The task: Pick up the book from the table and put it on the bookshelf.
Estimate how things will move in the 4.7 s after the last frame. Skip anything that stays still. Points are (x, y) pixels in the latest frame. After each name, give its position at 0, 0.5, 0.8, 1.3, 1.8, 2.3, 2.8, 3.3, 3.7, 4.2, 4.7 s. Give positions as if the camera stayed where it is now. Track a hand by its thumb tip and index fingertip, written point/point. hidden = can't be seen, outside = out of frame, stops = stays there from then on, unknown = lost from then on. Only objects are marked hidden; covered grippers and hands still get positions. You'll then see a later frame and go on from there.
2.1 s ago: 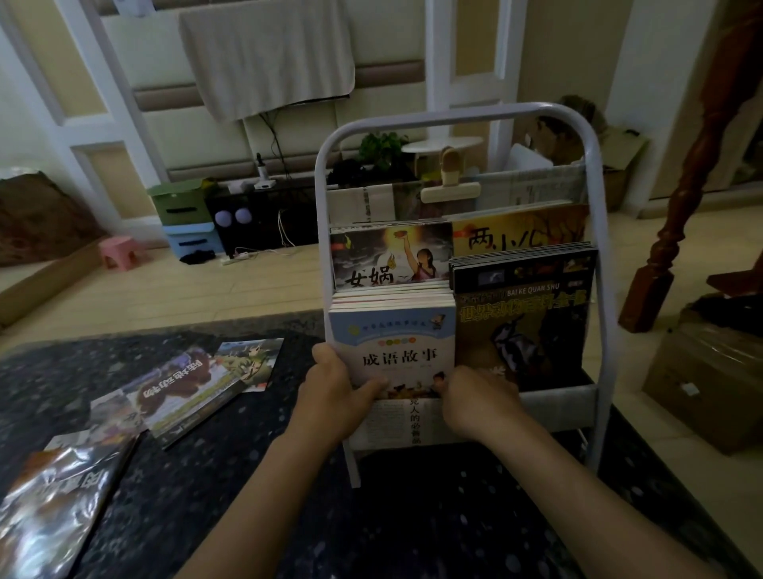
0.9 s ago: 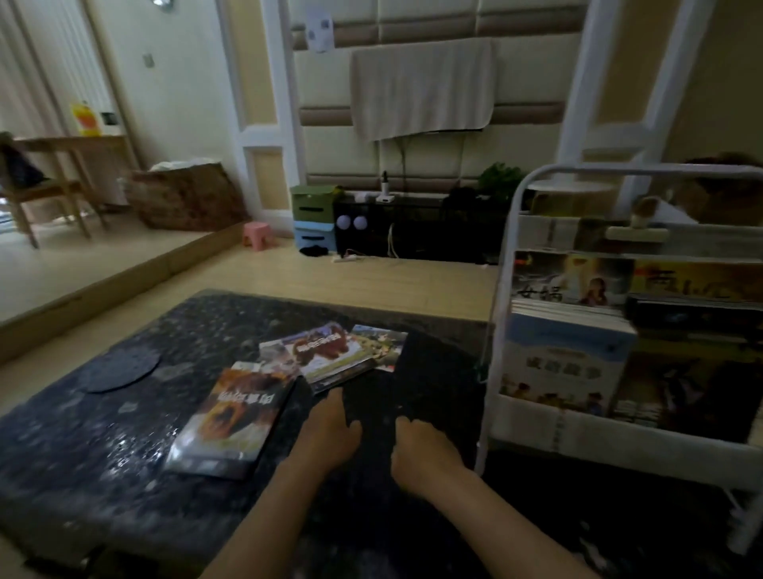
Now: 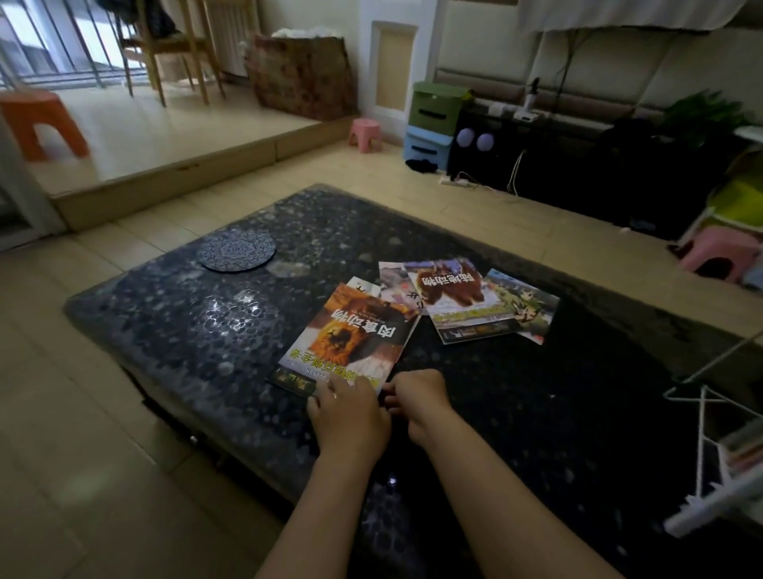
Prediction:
orange lion book (肉食动物): (346, 340) (389, 317) (450, 339) outside outside outside outside outside stops
left hand: (381, 402)/(360, 387) (401, 403)/(402, 354) (427, 383)/(414, 331) outside unknown
right hand: (391, 391)/(381, 388) (425, 355)/(420, 340) (512, 283)/(507, 280) outside unknown

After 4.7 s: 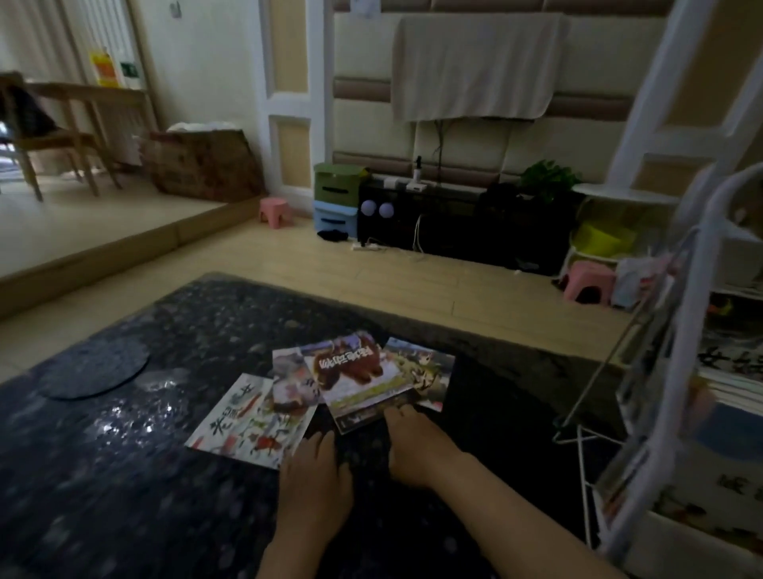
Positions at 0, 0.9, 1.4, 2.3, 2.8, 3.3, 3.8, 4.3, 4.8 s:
camel book (陆地动物): (355, 376) (364, 378) (359, 366) (364, 421) (368, 412) (520, 439) outside outside outside
left hand: (347, 452)/(331, 422) (355, 442)/(341, 415) (357, 440)/(346, 408) (338, 397)/(308, 354) (345, 390)/(317, 350) (481, 388)/(500, 280) outside outside outside
right hand: (393, 447)/(388, 403) (403, 395)/(412, 388) (384, 387)/(385, 368) (369, 362)/(350, 327) (402, 370)/(394, 335) (575, 374)/(555, 331) outside outside outside

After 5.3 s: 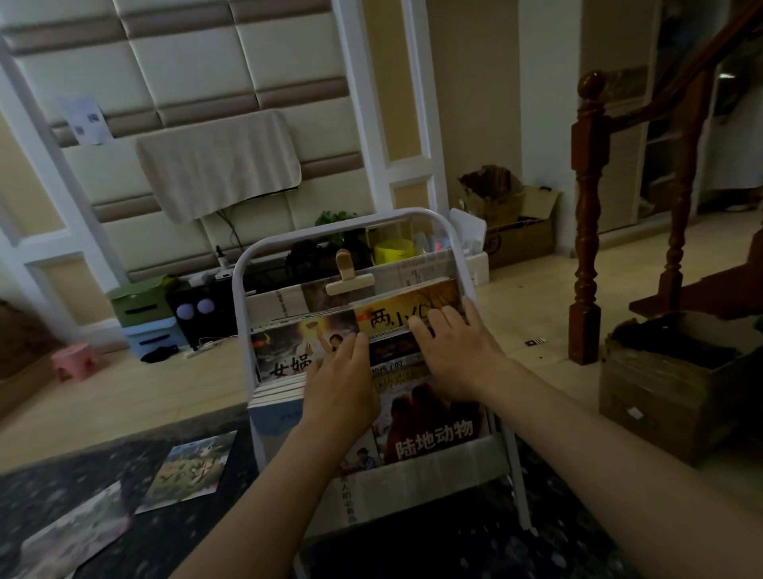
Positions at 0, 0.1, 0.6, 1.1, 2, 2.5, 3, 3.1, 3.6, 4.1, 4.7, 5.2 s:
camel book (陆地动物): (423, 404) (424, 403) (424, 405) (401, 397) stops
green picture book: (188, 470) (188, 470) (188, 470) (188, 470) (188, 470) (174, 474) (176, 473) (176, 472) (103, 509) (96, 554) (95, 556) (92, 485)
left hand: (374, 381)/(362, 325) (375, 381)/(363, 327) (389, 387)/(367, 333) (248, 433)/(239, 401) outside (125, 578)/(122, 550) outside/(102, 556) outside/(99, 555) (74, 577)/(37, 551) outside/(32, 530) outside/(41, 531) (52, 487)/(27, 428)
right hand: (423, 376)/(412, 312) (421, 377)/(412, 313) (425, 379)/(415, 315) (324, 394)/(306, 336) (178, 551)/(183, 533) (196, 485)/(215, 487) (201, 482)/(211, 481) (204, 473)/(208, 474) (89, 462)/(77, 446) (100, 536)/(101, 526) (125, 529)/(119, 518) (127, 439)/(118, 424)

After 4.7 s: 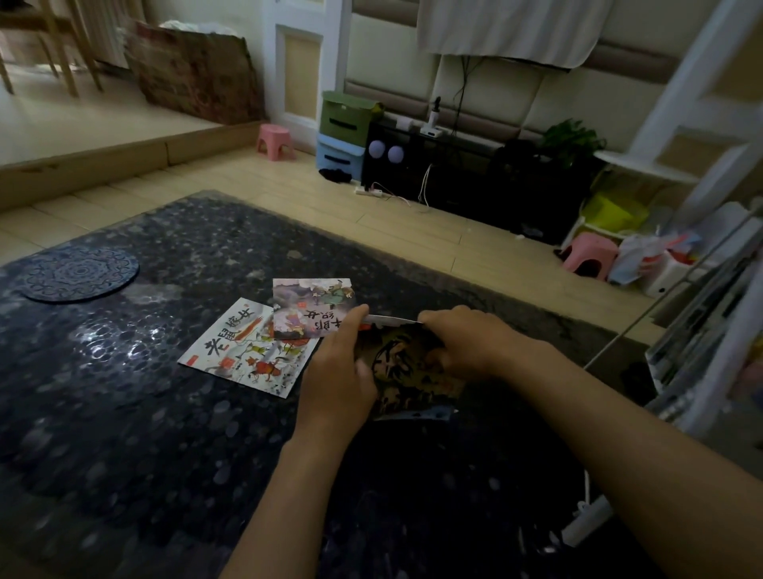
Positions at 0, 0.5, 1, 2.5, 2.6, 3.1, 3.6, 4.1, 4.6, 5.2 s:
green picture book: (409, 368) (617, 337) outside outside outside outside stops
white picture book (老鼠嫁女): (248, 349) (248, 349) (248, 349) (248, 349) (248, 349) (248, 349) (248, 349) (258, 347) (258, 353) (384, 293)
left hand: (356, 360)/(366, 304) (493, 291)/(521, 198) outside outside outside (510, 291)/(503, 242) (246, 388)/(237, 385) (226, 363)/(206, 349) (189, 340)/(193, 324) (334, 206)/(364, 176)
right hand: (424, 355)/(421, 339) (603, 292)/(603, 264) outside outside outside (673, 249)/(661, 231) (359, 367)/(363, 366) (308, 384)/(307, 381) (293, 396)/(296, 393) (471, 262)/(514, 137)

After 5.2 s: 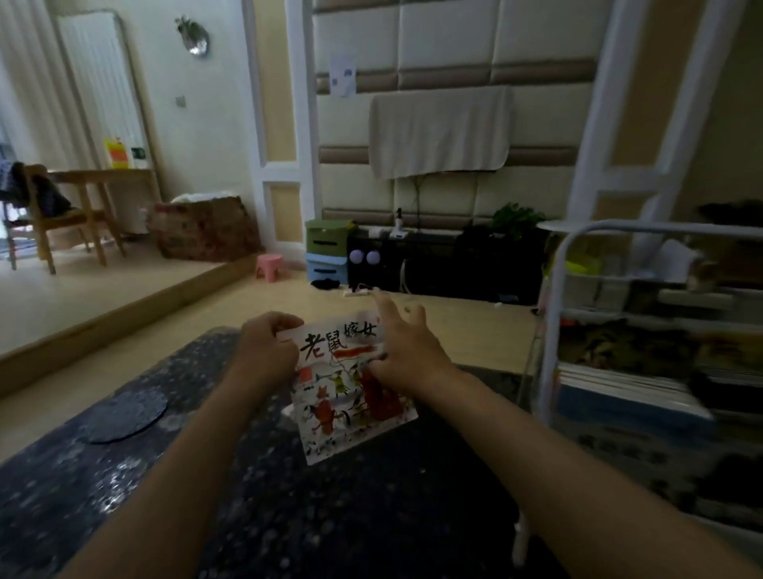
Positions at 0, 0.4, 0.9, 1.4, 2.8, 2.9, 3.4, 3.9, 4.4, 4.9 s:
white picture book (老鼠嫁女): (348, 384) (501, 321) (694, 291) (642, 343) (686, 354) stops
pink-purple picture book (牛郎织女): (288, 411) (288, 411) (288, 411) (288, 411) (288, 411) (288, 411) (288, 411) (323, 407) (307, 442) (329, 474)
left hand: (288, 344)/(303, 324) (483, 271)/(493, 242) outside (704, 345)/(705, 314) (496, 332)/(493, 310) (434, 356)/(434, 335) (306, 484)/(304, 462) (302, 450)/(297, 431) (294, 458)/(294, 440) (308, 470)/(299, 451)
right hand: (368, 360)/(378, 289) (571, 296)/(574, 237) outside outside (631, 319)/(623, 310) (550, 331)/(538, 322) (358, 460)/(364, 451) (326, 444)/(329, 429) (354, 457)/(346, 456) (370, 453)/(364, 434)

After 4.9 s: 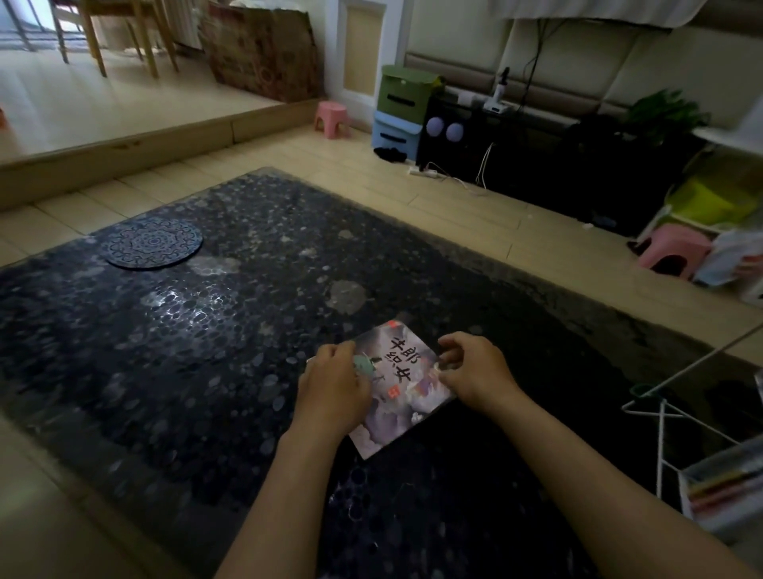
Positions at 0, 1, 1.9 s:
pink-purple picture book (牛郎织女): (387, 386) (457, 375) outside
left hand: (360, 371)/(352, 344) (426, 360)/(438, 285) outside
right hand: (441, 372)/(436, 346) (499, 340)/(484, 299) outside

